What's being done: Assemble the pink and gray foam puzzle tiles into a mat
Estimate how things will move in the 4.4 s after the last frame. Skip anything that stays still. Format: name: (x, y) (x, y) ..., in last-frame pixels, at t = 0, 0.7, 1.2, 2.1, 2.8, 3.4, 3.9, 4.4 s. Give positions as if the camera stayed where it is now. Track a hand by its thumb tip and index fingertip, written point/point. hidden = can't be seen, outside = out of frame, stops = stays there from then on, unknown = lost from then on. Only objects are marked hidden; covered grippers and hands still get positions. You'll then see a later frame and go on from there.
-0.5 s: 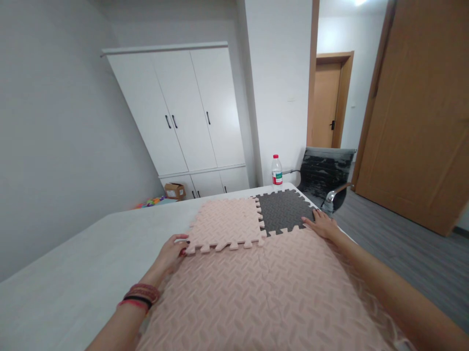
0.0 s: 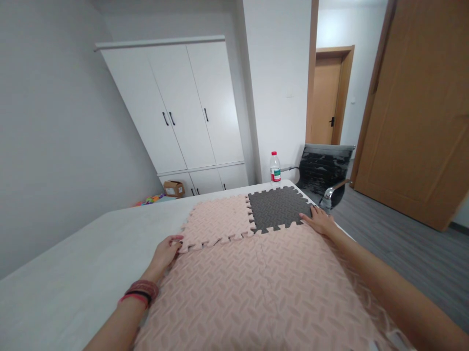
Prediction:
left hand: (181, 243)/(183, 239) (190, 243)/(195, 235) (187, 246)/(195, 236) (197, 247)/(194, 236) (209, 245)/(197, 235) (211, 244)/(195, 235) (241, 221)/(238, 213) (248, 211)/(245, 206)
right hand: (301, 214)/(311, 205) (301, 213)/(312, 206) (302, 213)/(312, 206) (252, 230)/(254, 215) (222, 239)/(242, 220) (233, 234)/(243, 221) (307, 224)/(309, 210) (306, 223)/(308, 209)

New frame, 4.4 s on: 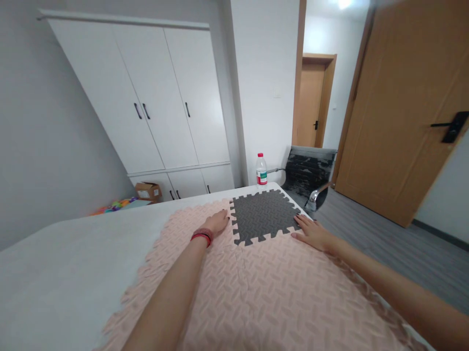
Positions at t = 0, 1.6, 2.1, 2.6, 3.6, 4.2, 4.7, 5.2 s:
pink foam puzzle tile: (297, 288) (297, 288) (297, 288) (297, 288) (297, 288) (297, 288) (305, 302) (303, 297)
gray foam puzzle tile: (263, 214) (263, 214) (263, 214) (263, 214) (263, 214) (263, 214) (263, 214) (248, 196)
left hand: (230, 220)/(228, 214) (235, 250)/(232, 237) outside/(246, 319) outside outside outside outside outside
right hand: (293, 234)/(295, 217) (348, 304)/(324, 279) unknown

